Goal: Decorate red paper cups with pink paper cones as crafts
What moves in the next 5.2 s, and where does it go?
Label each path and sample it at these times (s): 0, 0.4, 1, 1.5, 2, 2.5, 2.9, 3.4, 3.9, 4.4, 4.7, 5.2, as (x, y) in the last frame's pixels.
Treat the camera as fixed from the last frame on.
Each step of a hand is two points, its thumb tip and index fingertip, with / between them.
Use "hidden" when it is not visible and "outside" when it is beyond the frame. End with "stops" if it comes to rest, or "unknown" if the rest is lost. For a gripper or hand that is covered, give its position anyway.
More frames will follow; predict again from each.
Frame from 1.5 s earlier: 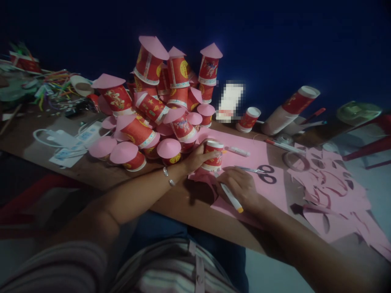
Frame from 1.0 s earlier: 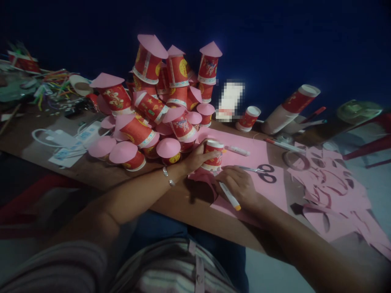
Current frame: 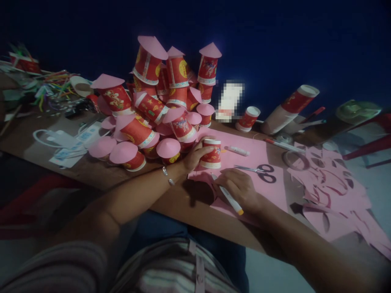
red paper cup: (211, 154) (212, 155) (212, 156) (211, 155) (211, 155) (212, 154) (213, 154) (215, 157) (216, 156) (218, 155) (216, 151) (220, 154)
white marker with orange end: (231, 199) (231, 200) (232, 198) (232, 198) (232, 198) (232, 198) (233, 199) (234, 199) (233, 198) (234, 197) (240, 186) (242, 183)
right hand: (216, 183)/(216, 187) (215, 184)/(215, 186) (217, 182)/(216, 185) (217, 182)/(217, 185) (216, 183)/(216, 184) (217, 182)/(217, 184) (218, 181)/(217, 184) (216, 183)/(216, 185) (216, 183)/(216, 185) (217, 182)/(216, 183) (225, 175)/(224, 173) (228, 170)/(226, 169)

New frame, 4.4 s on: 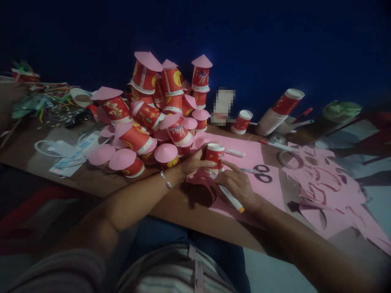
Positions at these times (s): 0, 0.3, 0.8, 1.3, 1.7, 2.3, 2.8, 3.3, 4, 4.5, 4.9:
white marker with orange end: (231, 198) (236, 186) (238, 183) (237, 185) (234, 184) (242, 181) (244, 180) (241, 182) (237, 189) (231, 185) (230, 186)
left hand: (218, 164)/(219, 149) (220, 164)/(217, 155) (225, 173)/(217, 150) (225, 173)/(218, 149) (226, 174)/(220, 150) (224, 168)/(219, 153) (221, 168)/(219, 155) (220, 166)/(219, 159) (221, 169)/(218, 154) (224, 175)/(220, 150) (223, 170)/(218, 152)
right hand: (214, 184)/(213, 185) (221, 176)/(220, 175) (224, 172)/(223, 171) (222, 172)/(221, 172) (221, 173)/(219, 171) (226, 167)/(225, 168) (227, 166)/(226, 166) (226, 168)/(224, 169) (222, 175)/(221, 174) (220, 173)/(216, 168) (218, 175)/(215, 172)

